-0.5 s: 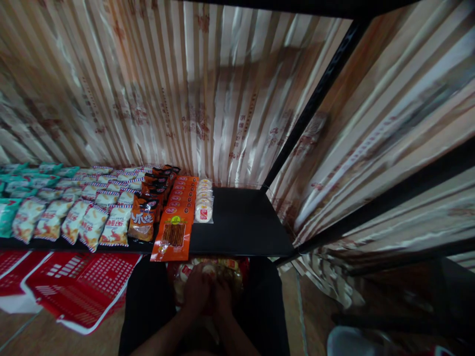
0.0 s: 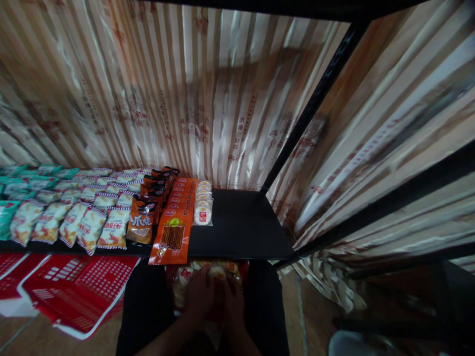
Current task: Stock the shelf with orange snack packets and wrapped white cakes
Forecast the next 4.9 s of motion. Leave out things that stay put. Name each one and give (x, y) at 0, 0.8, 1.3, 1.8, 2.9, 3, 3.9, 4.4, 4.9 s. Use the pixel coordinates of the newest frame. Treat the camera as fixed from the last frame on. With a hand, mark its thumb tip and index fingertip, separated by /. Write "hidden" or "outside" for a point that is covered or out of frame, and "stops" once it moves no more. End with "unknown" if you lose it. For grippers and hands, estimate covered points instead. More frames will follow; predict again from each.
wrapped white cake with red label: (217, 274) (226, 249) (229, 234) (232, 221) (227, 202) (227, 201) (221, 191) stops
left hand: (208, 276)/(210, 268) (217, 246)/(220, 245) (221, 231)/(222, 228) (224, 224)/(226, 219) (227, 205)/(228, 205) (228, 204)/(228, 204) unknown
right hand: (224, 280)/(225, 277) (237, 248)/(239, 243) (236, 236)/(237, 232) (238, 224)/(239, 220) (234, 203)/(233, 201) (233, 202)/(232, 200) (227, 192)/(227, 191) stops

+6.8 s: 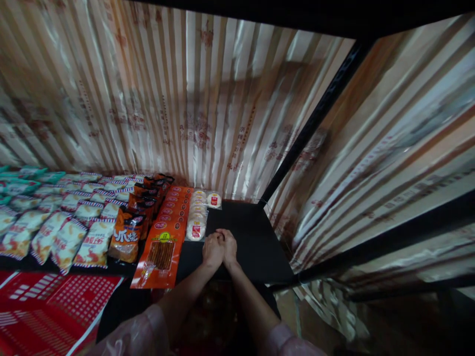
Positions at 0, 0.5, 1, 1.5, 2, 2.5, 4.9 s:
left hand: (220, 237)/(221, 238) (214, 261)/(217, 258) (209, 281)/(214, 280) (192, 307)/(198, 301) unknown
right hand: (221, 238)/(216, 233) (217, 256)/(210, 249) (211, 272)/(203, 268) (196, 302)/(187, 300) unknown

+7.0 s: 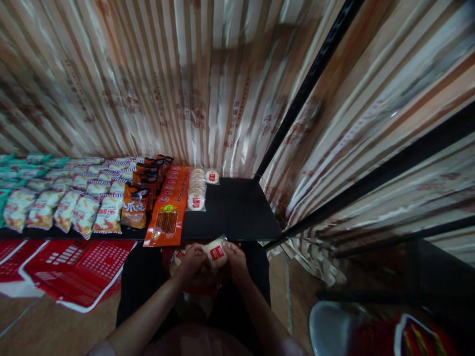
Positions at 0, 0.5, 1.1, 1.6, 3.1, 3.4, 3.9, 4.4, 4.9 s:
wrapped white cake with red label: (216, 252) (218, 248) (218, 230) (222, 220) (223, 204) (221, 201) (220, 195) (219, 191) (218, 187)
right hand: (224, 243)/(220, 245) (220, 238)/(217, 239) (225, 225)/(224, 224) (228, 224)/(227, 220) (230, 206)/(229, 204) (230, 203)/(229, 203) (229, 198)/(228, 199) (228, 194)/(226, 195) (226, 190)/(225, 191)

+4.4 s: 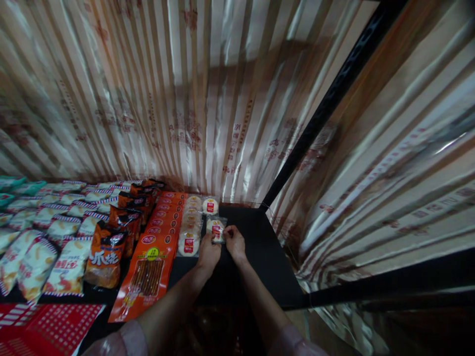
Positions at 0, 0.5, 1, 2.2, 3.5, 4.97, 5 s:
wrapped white cake with red label: (216, 229) (214, 223) (213, 218) (211, 212) stops
left hand: (216, 245)/(217, 236) (217, 238)/(217, 229) (217, 232)/(217, 224) (218, 227)/(217, 219) (222, 226)/(222, 226) (189, 355)/(195, 319) outside/(193, 321)
right hand: (227, 233)/(226, 233) (225, 226)/(223, 227) (224, 221)/(222, 222) (221, 215)/(220, 215) (224, 222)/(222, 220) (191, 322)/(184, 325) (190, 326)/(182, 328)

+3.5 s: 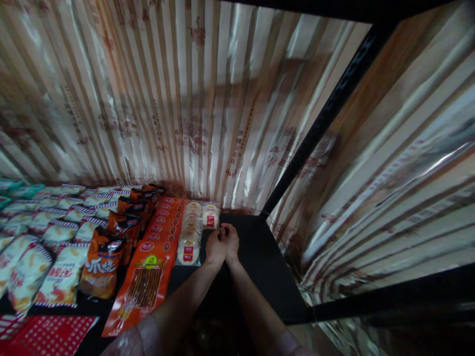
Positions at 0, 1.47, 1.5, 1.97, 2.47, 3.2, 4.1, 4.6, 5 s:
left hand: (223, 233)/(223, 234) outside/(194, 333) outside/(192, 335) outside outside outside/(169, 346) outside/(175, 347) outside (169, 344)/(181, 347)
right hand: (225, 230)/(222, 227) (190, 337)/(182, 340) (189, 341)/(181, 343) outside unknown

